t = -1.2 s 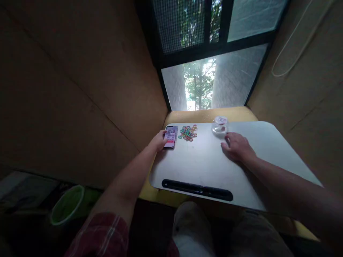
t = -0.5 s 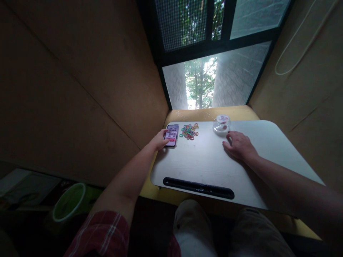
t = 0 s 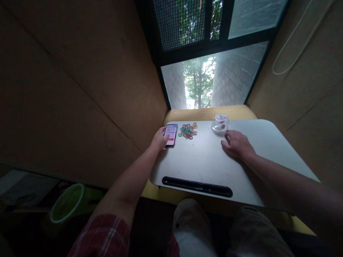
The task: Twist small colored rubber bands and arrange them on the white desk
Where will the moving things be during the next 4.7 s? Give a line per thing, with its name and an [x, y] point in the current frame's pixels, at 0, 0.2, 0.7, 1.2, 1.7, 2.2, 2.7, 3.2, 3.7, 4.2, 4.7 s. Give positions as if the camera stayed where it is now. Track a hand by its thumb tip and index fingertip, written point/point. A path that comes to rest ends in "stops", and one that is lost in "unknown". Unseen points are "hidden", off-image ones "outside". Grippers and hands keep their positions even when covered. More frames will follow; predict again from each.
red rubber band: hidden hidden hidden [192, 140] [194, 142] [195, 143] [195, 143] [225, 161] [226, 155] [227, 158] [226, 159]
left hand: [168, 135]/[167, 128] [183, 136]/[183, 128] [195, 144]/[194, 137] [195, 145]/[194, 140] [195, 145]/[195, 142] [195, 145]/[196, 143] [195, 145]/[197, 142] [222, 162]/[227, 160] [225, 159]/[227, 154] [225, 158]/[227, 159] [223, 157]/[224, 157]
right hand: [223, 141]/[225, 138] [222, 141]/[226, 138] [223, 141]/[225, 138] [222, 141]/[224, 134] [222, 141]/[222, 134] [220, 137]/[218, 132] [223, 143]/[221, 141] [228, 163]/[223, 156] [229, 157]/[225, 157] [229, 158]/[227, 159] [229, 160]/[228, 161]

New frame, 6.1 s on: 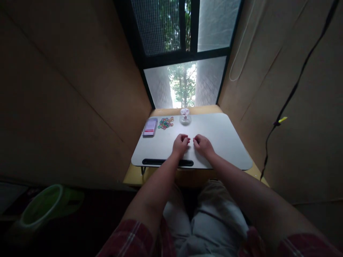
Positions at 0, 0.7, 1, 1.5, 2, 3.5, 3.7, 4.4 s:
red rubber band: [189, 140] [191, 138] [191, 133] [191, 127] [190, 128] [187, 147] [188, 141] [188, 142]
left hand: [187, 138]/[187, 137] [191, 140]/[193, 139] [191, 132]/[190, 134] [190, 128]/[189, 129] [189, 128]/[189, 129] [185, 146]/[184, 147] [186, 143]/[186, 144] [187, 142]/[187, 142]
right hand: [194, 141]/[194, 142] [193, 140]/[192, 141] [192, 133]/[193, 134] [191, 129]/[192, 130] [191, 129]/[192, 131] [188, 146]/[189, 148] [190, 143]/[189, 145] [190, 143]/[189, 143]

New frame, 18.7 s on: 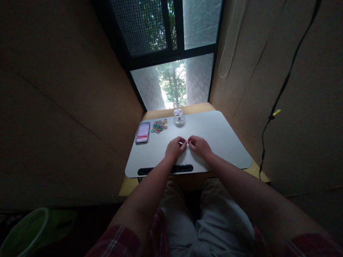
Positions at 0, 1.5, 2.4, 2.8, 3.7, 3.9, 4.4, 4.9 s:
red rubber band: [187, 142] [187, 142] [187, 142] [187, 142] [188, 141] [187, 141] [185, 139] [185, 132]
left hand: [186, 143]/[185, 142] [186, 143]/[186, 143] [186, 143]/[186, 143] [186, 143]/[186, 143] [186, 143]/[186, 143] [186, 143]/[186, 143] [185, 139]/[184, 141] [185, 132]/[183, 133]
right hand: [189, 143]/[188, 143] [189, 143]/[188, 143] [189, 142]/[189, 143] [189, 143]/[188, 143] [189, 142]/[188, 143] [189, 142]/[188, 142] [190, 142]/[190, 142] [192, 137]/[194, 139]

